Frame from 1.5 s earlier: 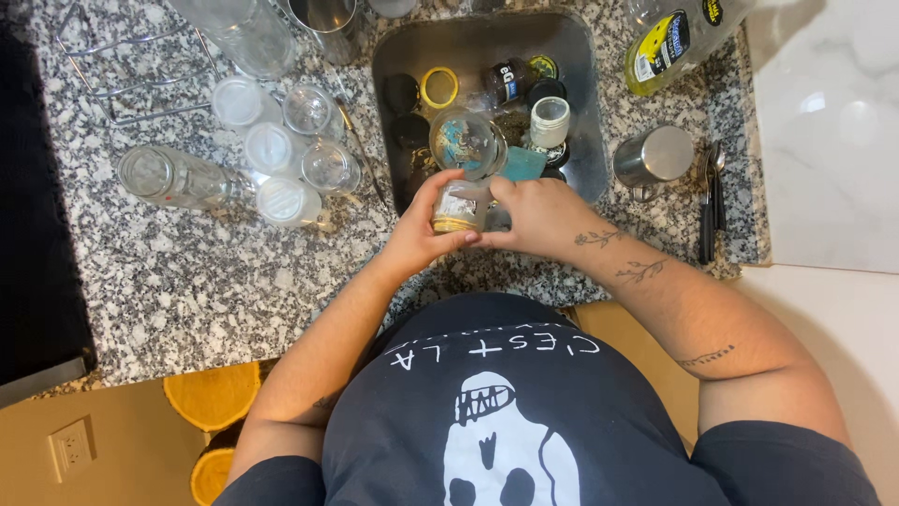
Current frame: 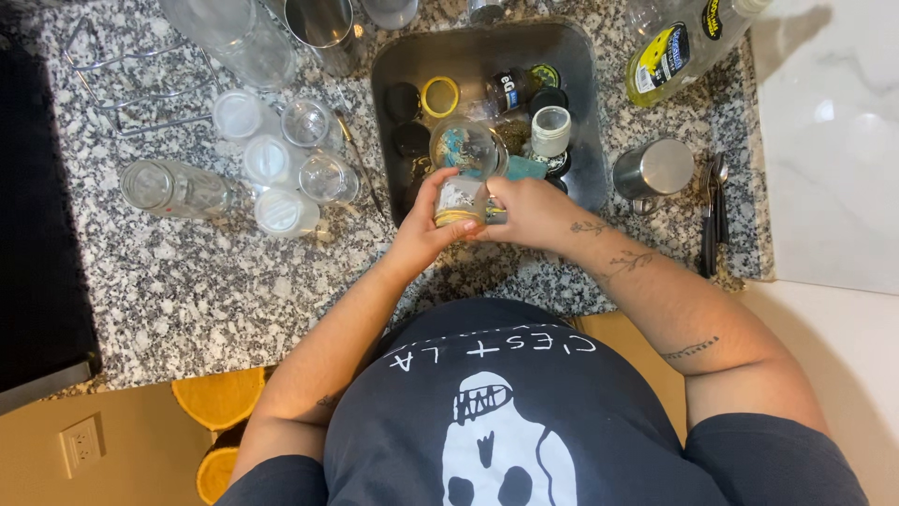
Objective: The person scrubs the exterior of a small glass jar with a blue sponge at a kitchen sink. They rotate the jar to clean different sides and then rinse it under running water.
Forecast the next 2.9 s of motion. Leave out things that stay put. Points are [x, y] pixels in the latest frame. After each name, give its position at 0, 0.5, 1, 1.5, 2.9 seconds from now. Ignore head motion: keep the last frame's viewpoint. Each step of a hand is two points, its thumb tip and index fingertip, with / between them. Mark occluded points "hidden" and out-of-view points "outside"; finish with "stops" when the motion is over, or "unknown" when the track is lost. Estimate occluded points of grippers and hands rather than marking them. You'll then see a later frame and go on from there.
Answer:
left hand: [471, 218]/[453, 169] [474, 227]/[451, 182] [467, 226]/[443, 186] [474, 226]/[452, 178] [466, 224]/[447, 174]
right hand: [473, 240]/[494, 202] [476, 238]/[495, 214] [476, 232]/[484, 213] [478, 213]/[492, 200] [479, 239]/[491, 204]

